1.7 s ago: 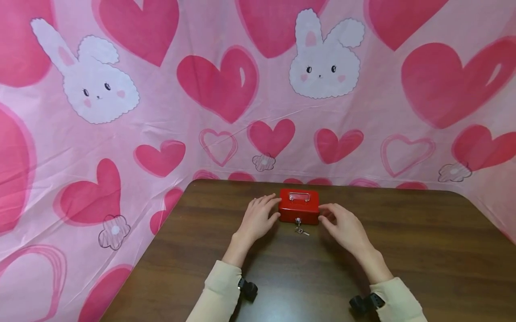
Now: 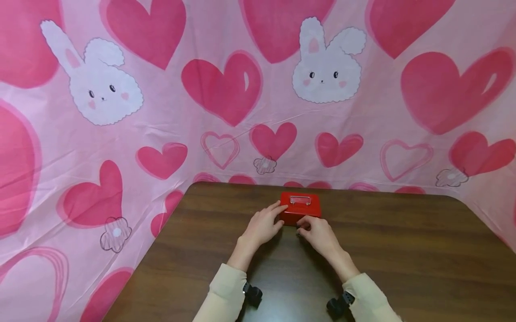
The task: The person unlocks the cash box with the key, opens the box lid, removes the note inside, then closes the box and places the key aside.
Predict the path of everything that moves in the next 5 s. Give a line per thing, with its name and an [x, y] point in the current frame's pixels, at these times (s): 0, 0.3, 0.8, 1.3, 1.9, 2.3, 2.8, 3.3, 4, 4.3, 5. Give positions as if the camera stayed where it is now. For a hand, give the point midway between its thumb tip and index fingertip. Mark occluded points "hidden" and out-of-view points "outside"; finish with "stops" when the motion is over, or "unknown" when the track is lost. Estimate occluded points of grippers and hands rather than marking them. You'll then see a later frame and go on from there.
right hand: [298, 230] [299, 230] [301, 231] [301, 231] [302, 230] [306, 229] [317, 217] [324, 215] [322, 220] [322, 217] [322, 215]

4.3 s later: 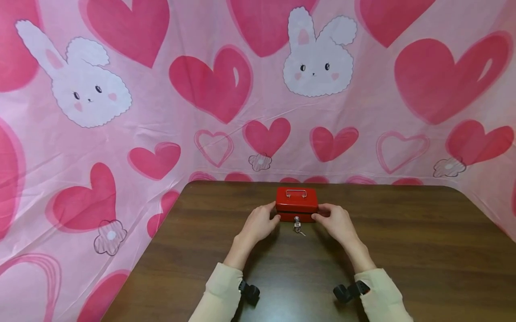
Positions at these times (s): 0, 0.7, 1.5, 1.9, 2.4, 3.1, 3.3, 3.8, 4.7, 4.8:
left hand: [279, 209] [279, 208] [278, 203] [278, 202] [277, 195] [279, 189] [280, 188] [278, 193] [276, 209] [276, 209]
right hand: [317, 212] [317, 211] [316, 204] [316, 202] [315, 196] [317, 189] [317, 187] [318, 191] [317, 210] [317, 210]

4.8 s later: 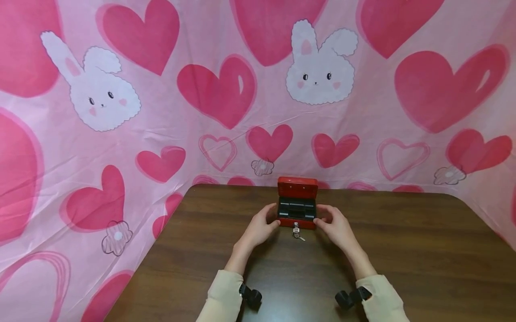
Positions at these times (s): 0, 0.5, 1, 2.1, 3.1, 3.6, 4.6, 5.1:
black plastic coin tray: [297, 209] [297, 209] [296, 209] [296, 208] [297, 206] [298, 206] [301, 206] [307, 208]
right hand: [318, 215] [312, 215] [312, 215] [311, 214] [314, 212] [316, 212] [322, 209] [329, 210]

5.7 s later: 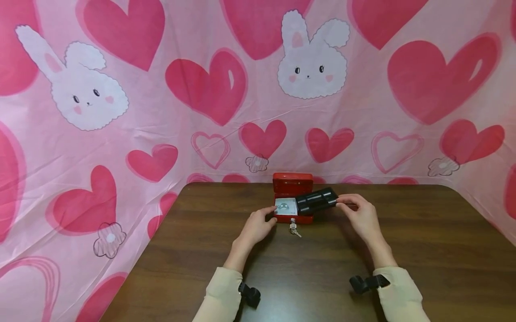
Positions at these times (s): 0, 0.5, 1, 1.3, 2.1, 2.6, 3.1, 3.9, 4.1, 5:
black plastic coin tray: [316, 200] [326, 198] [332, 198] [331, 200] [327, 202] stops
right hand: [340, 203] [350, 201] [354, 202] [354, 205] [349, 211] [347, 211] [345, 210] [344, 205] [341, 204] [316, 204]

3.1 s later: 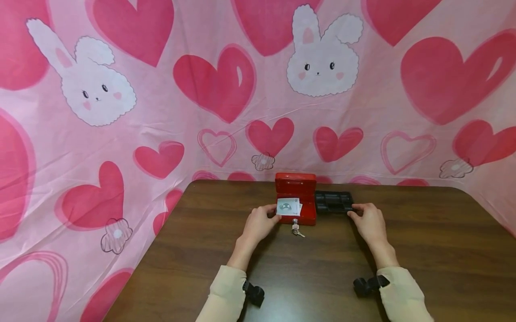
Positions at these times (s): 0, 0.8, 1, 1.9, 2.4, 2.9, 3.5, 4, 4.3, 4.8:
right hand: [353, 211] [352, 206] [349, 205] [323, 204] [306, 205] [299, 209] [295, 211] [295, 210] [296, 207] [302, 207]

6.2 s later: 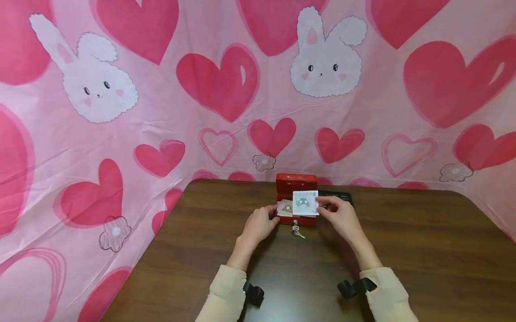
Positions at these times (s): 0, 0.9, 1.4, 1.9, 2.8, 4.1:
folded pale blue banknote: [306, 203] [311, 201] [321, 205] [327, 206] [330, 215] [328, 222]
right hand: [319, 204] [326, 202] [335, 204] [340, 205] [340, 212] [334, 217]

